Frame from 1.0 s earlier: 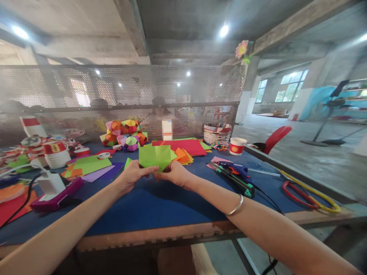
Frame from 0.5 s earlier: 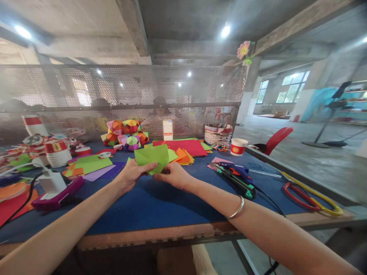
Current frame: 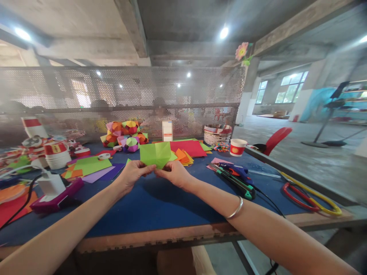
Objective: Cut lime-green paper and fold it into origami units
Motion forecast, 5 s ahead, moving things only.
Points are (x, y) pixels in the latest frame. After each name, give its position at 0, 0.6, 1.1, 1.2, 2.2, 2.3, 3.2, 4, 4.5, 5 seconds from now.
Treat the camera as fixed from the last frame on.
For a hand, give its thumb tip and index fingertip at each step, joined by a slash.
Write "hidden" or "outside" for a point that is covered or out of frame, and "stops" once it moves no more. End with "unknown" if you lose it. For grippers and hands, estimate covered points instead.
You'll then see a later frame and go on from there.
lime-green origami paper: (155, 154) (155, 154) (157, 154) (157, 154) (151, 156) (151, 156) (155, 157) (152, 158) (153, 164) (154, 163)
left hand: (160, 167)/(153, 172) (153, 159)/(151, 164) (158, 165)/(152, 170) (159, 166)/(152, 171) (157, 164)/(155, 164) (157, 164)/(155, 163) (153, 160)/(151, 159) (149, 161)/(149, 160) (156, 165)/(153, 165) (158, 164)/(155, 165)
right hand: (152, 173)/(156, 177) (152, 170)/(156, 176) (153, 171)/(156, 176) (152, 172)/(156, 177) (150, 177)/(157, 180) (151, 177)/(157, 180) (156, 172)/(159, 155) (165, 165)/(153, 162) (154, 176)/(155, 176) (158, 168)/(160, 168)

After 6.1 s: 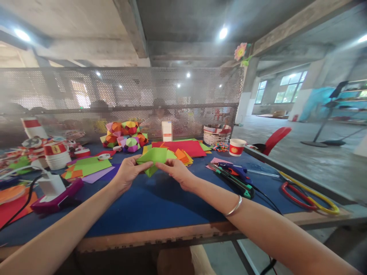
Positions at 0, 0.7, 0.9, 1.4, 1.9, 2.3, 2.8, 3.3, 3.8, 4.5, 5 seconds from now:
lime-green origami paper: (152, 160) (152, 159) (152, 157) (155, 158) (153, 157) (153, 158) (153, 159) (154, 165) (150, 166) stops
right hand: (154, 163)/(158, 166) (157, 161)/(158, 170) (150, 167)/(155, 176) (145, 178)/(151, 180) (148, 174)/(155, 177) (152, 165)/(158, 170) (158, 159)/(164, 170) (164, 160)/(165, 152) (166, 162)/(155, 161) (153, 173)/(155, 173) (157, 170)/(161, 172)

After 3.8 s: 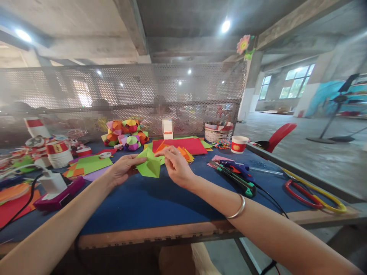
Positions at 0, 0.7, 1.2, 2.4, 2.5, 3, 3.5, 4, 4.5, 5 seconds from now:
left hand: (150, 159)/(149, 158) (156, 165)/(154, 164) (156, 165)/(156, 162) (154, 164)/(153, 159) (154, 164)/(152, 159) (155, 162)/(152, 158) (155, 161)/(153, 158) (153, 159)/(150, 156) (155, 162)/(149, 155) (156, 165)/(151, 157)
right hand: (166, 160)/(154, 159) (153, 171)/(155, 171) (157, 168)/(160, 170) (156, 165)/(161, 155) (157, 163)/(161, 154) (149, 167)/(153, 175) (148, 171)/(150, 177) (148, 178)/(153, 178) (150, 180)/(157, 178) (161, 163)/(162, 167)

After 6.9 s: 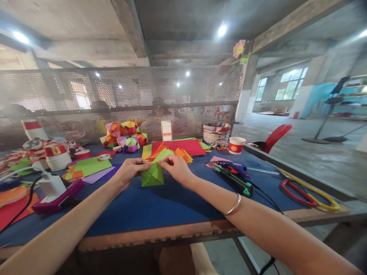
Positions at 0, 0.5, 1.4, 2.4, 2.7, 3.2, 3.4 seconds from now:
lime-green origami paper: (153, 175) (153, 178) (152, 163) (152, 166) (153, 161) (153, 165) (150, 168)
left hand: (156, 165)/(150, 169) (158, 170)/(152, 171) (150, 156)/(146, 162) (150, 156)/(146, 163) (158, 169)/(149, 154) (151, 164)/(148, 154) (152, 159)/(148, 159)
right hand: (157, 163)/(160, 167) (153, 167)/(156, 171) (154, 167)/(159, 171) (152, 169)/(162, 172) (157, 167)/(163, 172) (157, 170)/(161, 172) (157, 174)/(162, 175)

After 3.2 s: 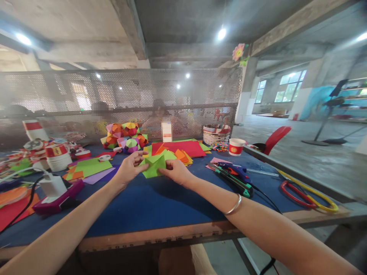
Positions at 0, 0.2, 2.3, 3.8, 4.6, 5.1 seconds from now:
lime-green origami paper: (154, 166) (151, 169) (160, 162) stops
left hand: (152, 165)/(148, 155) (152, 160)/(149, 160) (153, 166)/(158, 161) (152, 166)/(156, 163) (151, 164)/(155, 166) (150, 164)/(153, 167)

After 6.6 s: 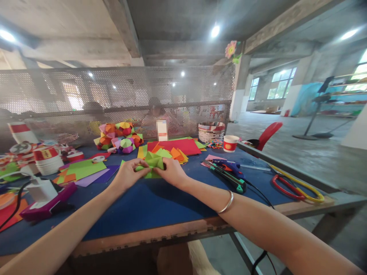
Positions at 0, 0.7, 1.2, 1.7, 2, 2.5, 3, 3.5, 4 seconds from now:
lime-green origami paper: (153, 165) (151, 164) (152, 166) (150, 168) (151, 169) (153, 170) (151, 168) (145, 166) (146, 167)
left hand: (151, 168)/(148, 169) (148, 168)/(149, 168) (149, 165)/(147, 169) (149, 167)/(149, 163) (149, 167)/(148, 172) (151, 169)/(152, 169) (150, 174)/(149, 180) (150, 169)/(149, 167) (143, 168)/(145, 164)
right hand: (154, 170)/(159, 170) (154, 171)/(154, 169) (154, 171)/(156, 173) (154, 173)/(154, 173) (155, 171)/(156, 173) (158, 171)/(156, 171) (155, 167)/(155, 160) (152, 170)/(156, 174) (156, 166)/(155, 166)

